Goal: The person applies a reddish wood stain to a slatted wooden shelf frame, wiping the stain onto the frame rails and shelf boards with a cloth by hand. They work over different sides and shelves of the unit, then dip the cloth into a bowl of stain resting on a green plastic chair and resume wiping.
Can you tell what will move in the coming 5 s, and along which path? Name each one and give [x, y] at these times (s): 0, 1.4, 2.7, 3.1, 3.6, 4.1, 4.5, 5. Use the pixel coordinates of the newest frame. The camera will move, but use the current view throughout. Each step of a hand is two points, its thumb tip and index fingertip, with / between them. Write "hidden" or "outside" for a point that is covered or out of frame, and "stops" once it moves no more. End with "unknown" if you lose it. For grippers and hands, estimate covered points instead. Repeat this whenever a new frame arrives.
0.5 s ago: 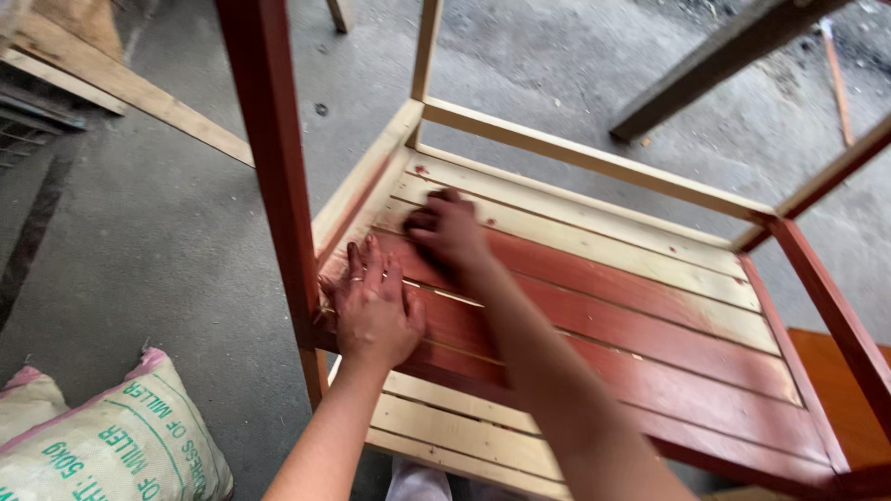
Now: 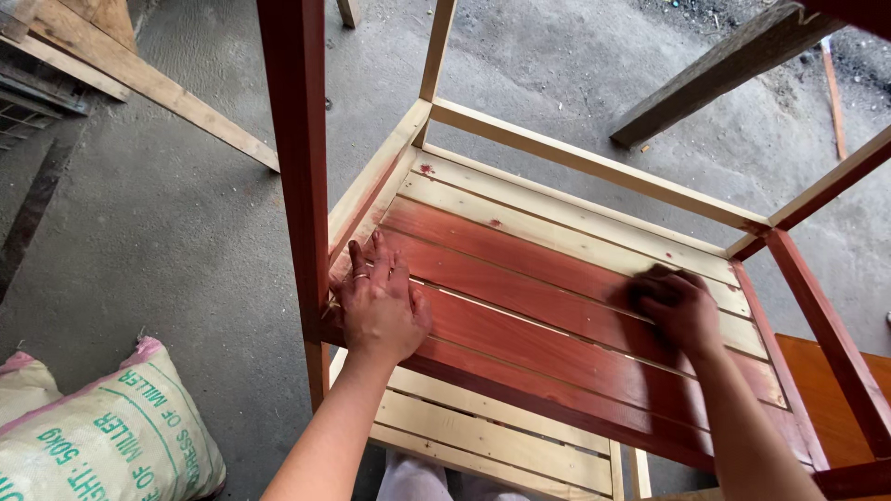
reddish-brown stained cloth: [649, 292] [528, 255] outside outside outside outside outside outside
left hand: [416, 295]/[396, 248] [395, 270]/[394, 240] outside outside outside outside outside outside
right hand: [632, 296]/[643, 272] [527, 260]/[532, 240] outside outside outside outside outside outside

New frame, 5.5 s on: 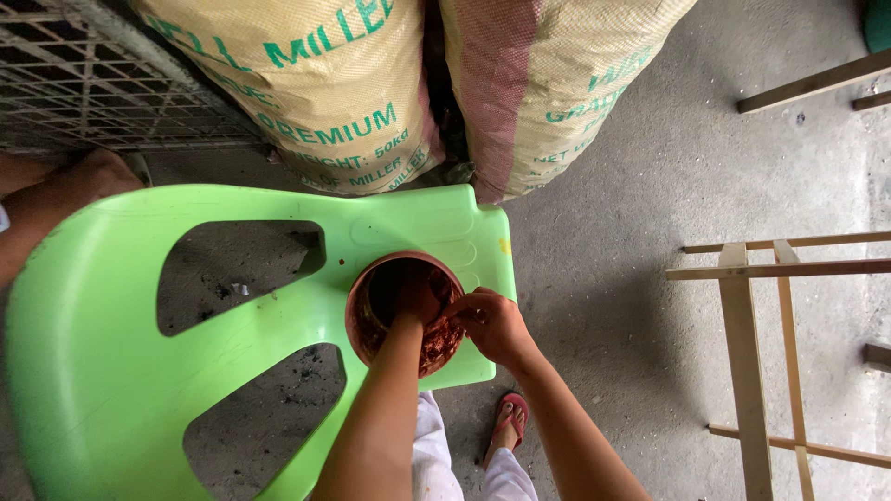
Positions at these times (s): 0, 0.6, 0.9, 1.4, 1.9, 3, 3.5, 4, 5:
reddish-brown stained cloth: [422, 285] [399, 305] [408, 307] [409, 316] [412, 318] [407, 299] [406, 302] [397, 336] outside
left hand: [439, 284]/[437, 264] [394, 297]/[400, 280] [392, 264]/[394, 277] [400, 266]/[411, 271] [406, 278]/[406, 281] [397, 289]/[387, 291] [396, 283]/[387, 282] [392, 284]/[406, 288] outside
right hand: [455, 321]/[450, 311] [424, 269]/[405, 275] [415, 273]/[403, 281] [419, 282]/[405, 295] [415, 275]/[398, 280] [408, 285]/[396, 298] [414, 281]/[404, 293] [397, 296]/[393, 296] outside

